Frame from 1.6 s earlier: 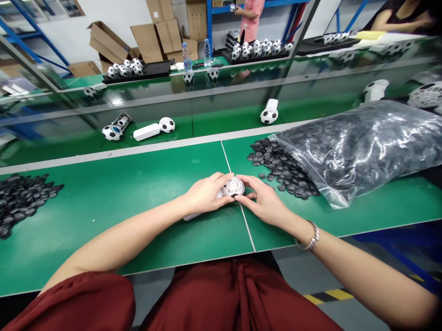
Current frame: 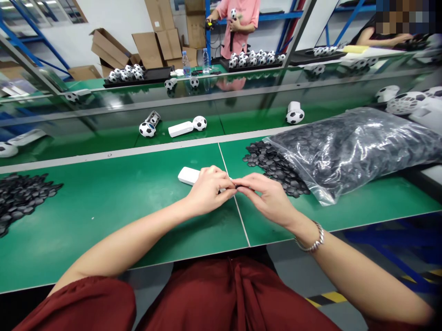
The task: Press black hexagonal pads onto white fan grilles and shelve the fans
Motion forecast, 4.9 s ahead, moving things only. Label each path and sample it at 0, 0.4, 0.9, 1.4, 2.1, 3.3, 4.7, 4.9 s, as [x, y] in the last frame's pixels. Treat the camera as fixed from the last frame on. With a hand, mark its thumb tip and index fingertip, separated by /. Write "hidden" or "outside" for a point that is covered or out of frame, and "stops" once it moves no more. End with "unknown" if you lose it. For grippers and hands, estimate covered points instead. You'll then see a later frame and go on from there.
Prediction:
white soccer-ball handheld fan: [206, 182] [208, 182] [208, 180] [208, 181] [217, 179] stops
black hexagonal pad: [236, 186] [240, 190] [232, 192] [231, 193] [218, 198] [220, 197] hidden hidden
left hand: [238, 191]/[235, 193] [231, 200]/[229, 177] [231, 199]/[227, 177] [231, 199]/[229, 179] [222, 205]/[234, 183] [229, 207]/[235, 185] [231, 204]/[236, 186] [231, 204]/[236, 186]
right hand: [242, 187]/[231, 181] [244, 190]/[241, 190] [233, 193]/[235, 194] [238, 189]/[240, 185] [258, 186]/[260, 185] [238, 194]/[239, 194] [237, 195]/[235, 198] [237, 195]/[236, 197]

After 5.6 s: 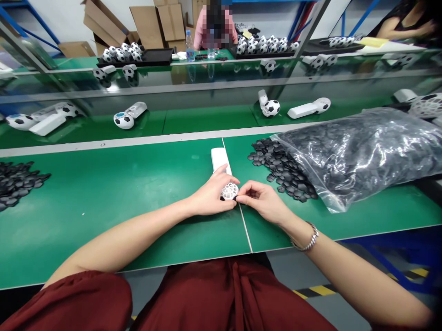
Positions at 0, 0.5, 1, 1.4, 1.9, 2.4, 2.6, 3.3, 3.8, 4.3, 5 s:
white soccer-ball handheld fan: [225, 177] [225, 178] [225, 187] [223, 187] [221, 181] [231, 147] [227, 107] [268, 99] stops
white soccer-ball handheld fan: [130, 115] [130, 115] [130, 115] [130, 115] [130, 115] [130, 115] [130, 115] [189, 142] [209, 178] [205, 164] [205, 164]
white soccer-ball handheld fan: [29, 119] [29, 119] [29, 119] [29, 119] [29, 119] [29, 119] [29, 119] [29, 119] [29, 119] [29, 119] [145, 108]
black hexagonal pad: [235, 198] [231, 199] [216, 203] [209, 201] hidden hidden hidden hidden hidden hidden hidden
black hexagonal pad: hidden hidden [267, 186] [230, 200] [219, 193] hidden hidden hidden hidden hidden hidden
left hand: [234, 203]/[241, 188] [235, 209]/[238, 191] [220, 210]/[230, 187] [210, 206]/[225, 184] [221, 199]/[223, 185] [226, 165]/[228, 152] [227, 121]/[223, 108] [194, 161]/[195, 141] [208, 198]/[223, 178] [200, 143]/[198, 125] [150, 118]/[145, 110]
right hand: [236, 198]/[240, 197] [261, 190]/[262, 189] [270, 191]/[262, 187] [234, 201]/[229, 202] [220, 194]/[221, 194] [236, 180]/[237, 173] [264, 178]/[264, 169] unknown

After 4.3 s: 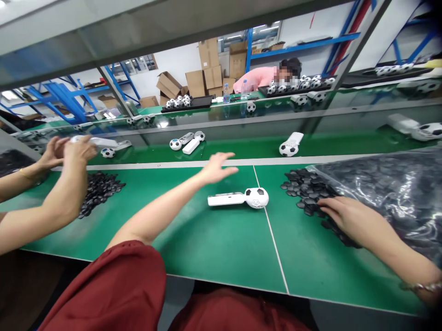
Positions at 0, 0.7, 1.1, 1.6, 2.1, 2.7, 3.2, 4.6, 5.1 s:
white soccer-ball handheld fan: [242, 198] [242, 198] [242, 198] [235, 182] [242, 190] [247, 212] [247, 212] stops
white soccer-ball handheld fan: [181, 141] [193, 141] [171, 179] [167, 187] stops
black hexagonal pad: hidden hidden hidden [316, 214] [292, 213] [265, 222] [267, 220] [259, 221] [260, 221]
black hexagonal pad: hidden hidden hidden hidden hidden hidden hidden [287, 223] [276, 223]
left hand: [234, 169]/[233, 155] [194, 147]/[191, 141] [167, 193]/[166, 182] [242, 194]/[247, 171] [250, 189]/[252, 181] [263, 229]/[264, 198] [269, 222]/[268, 200] [266, 231]/[274, 203] [276, 227]/[271, 204]
right hand: [321, 207]/[318, 204] [321, 210]/[319, 209] [322, 209]/[318, 210] [322, 218]/[315, 217] [296, 215]/[293, 214] [270, 222]/[271, 225] [271, 219]/[275, 214] [291, 226]/[285, 224] [279, 222]/[280, 224]

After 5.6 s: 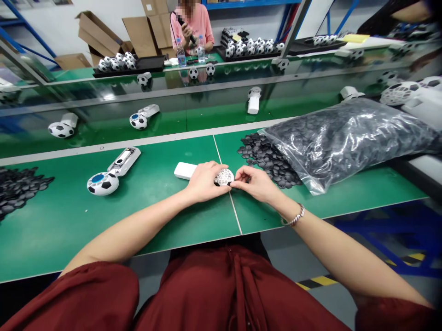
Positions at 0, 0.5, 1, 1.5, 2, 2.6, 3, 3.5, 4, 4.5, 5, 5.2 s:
white soccer-ball handheld fan: [207, 176] [216, 176] [219, 174] [218, 172] [218, 171] [219, 171] [209, 168] [210, 171] [208, 171] [209, 169] [194, 118] [194, 118]
black hexagonal pad: [230, 184] [225, 192] [217, 193] hidden hidden hidden hidden hidden hidden hidden hidden hidden
black hexagonal pad: hidden [250, 189] [237, 193] [230, 190] [228, 191] [226, 190] [202, 187] hidden hidden hidden hidden hidden
black hexagonal pad: hidden hidden hidden hidden hidden hidden [248, 171] [216, 184] [209, 185] [209, 183] hidden hidden
left hand: [231, 189]/[228, 170] [228, 199]/[231, 172] [227, 200]/[233, 179] [229, 195]/[233, 179] [229, 195]/[232, 179] [231, 197]/[231, 181] [205, 192]/[213, 172] [208, 191]/[211, 172] [211, 190]/[211, 174] [209, 187]/[212, 174] [193, 132]/[187, 113] [142, 168]/[136, 157]
right hand: [233, 185]/[238, 183] [251, 191]/[249, 189] [240, 192]/[238, 196] [231, 190]/[233, 190] [231, 190]/[232, 189] [250, 168]/[249, 165] [248, 171]/[248, 173] [219, 184]/[218, 188] [212, 186]/[211, 188] [210, 182]/[214, 180] [258, 155]/[258, 155] [255, 158]/[253, 159]

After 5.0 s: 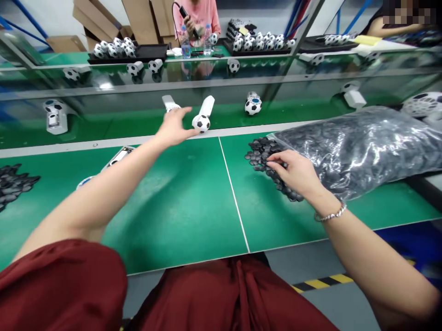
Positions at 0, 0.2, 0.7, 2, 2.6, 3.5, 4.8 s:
white soccer-ball handheld fan: [107, 169] [108, 176] [186, 189] [219, 195] [220, 195] [216, 192] [211, 183]
black hexagonal pad: hidden hidden hidden [235, 198] [234, 199] [231, 198] [216, 194]
left hand: [197, 132]/[191, 109] [139, 170]/[132, 156] [190, 205]/[193, 185] [236, 203]/[234, 177] [236, 204]/[234, 177] [220, 197]/[234, 177] [230, 206]/[232, 176]
right hand: [270, 161]/[268, 161] [264, 164]/[262, 164] [257, 167]/[255, 167] [237, 199]/[242, 194] [237, 199]/[238, 184] [247, 158]/[245, 157] [242, 199]/[237, 200]

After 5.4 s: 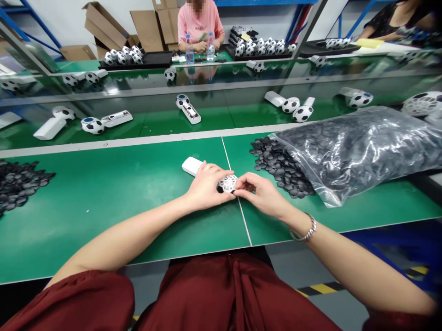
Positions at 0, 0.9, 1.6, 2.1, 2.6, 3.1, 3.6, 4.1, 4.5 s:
white soccer-ball handheld fan: [213, 177] [213, 176] [223, 176] stops
black hexagonal pad: [233, 191] [233, 191] [216, 195] [217, 195] [218, 196] hidden hidden hidden hidden
black hexagonal pad: hidden hidden [253, 170] [239, 196] [238, 194] [231, 195] [230, 196] [229, 195] [223, 196]
left hand: [237, 197]/[234, 174] [233, 195]/[233, 176] [221, 201]/[237, 182] [223, 201]/[237, 183] [226, 203]/[237, 184] [230, 199]/[239, 185] [228, 200]/[239, 186] [229, 201]/[237, 186] [223, 202]/[230, 179]
right hand: [235, 191]/[238, 190] [237, 189]/[241, 184] [256, 172]/[250, 171] [240, 197]/[237, 195] [239, 198]/[238, 198] [233, 196]/[234, 196] [233, 195]/[237, 197] [250, 169]/[253, 170] [262, 171]/[262, 170]

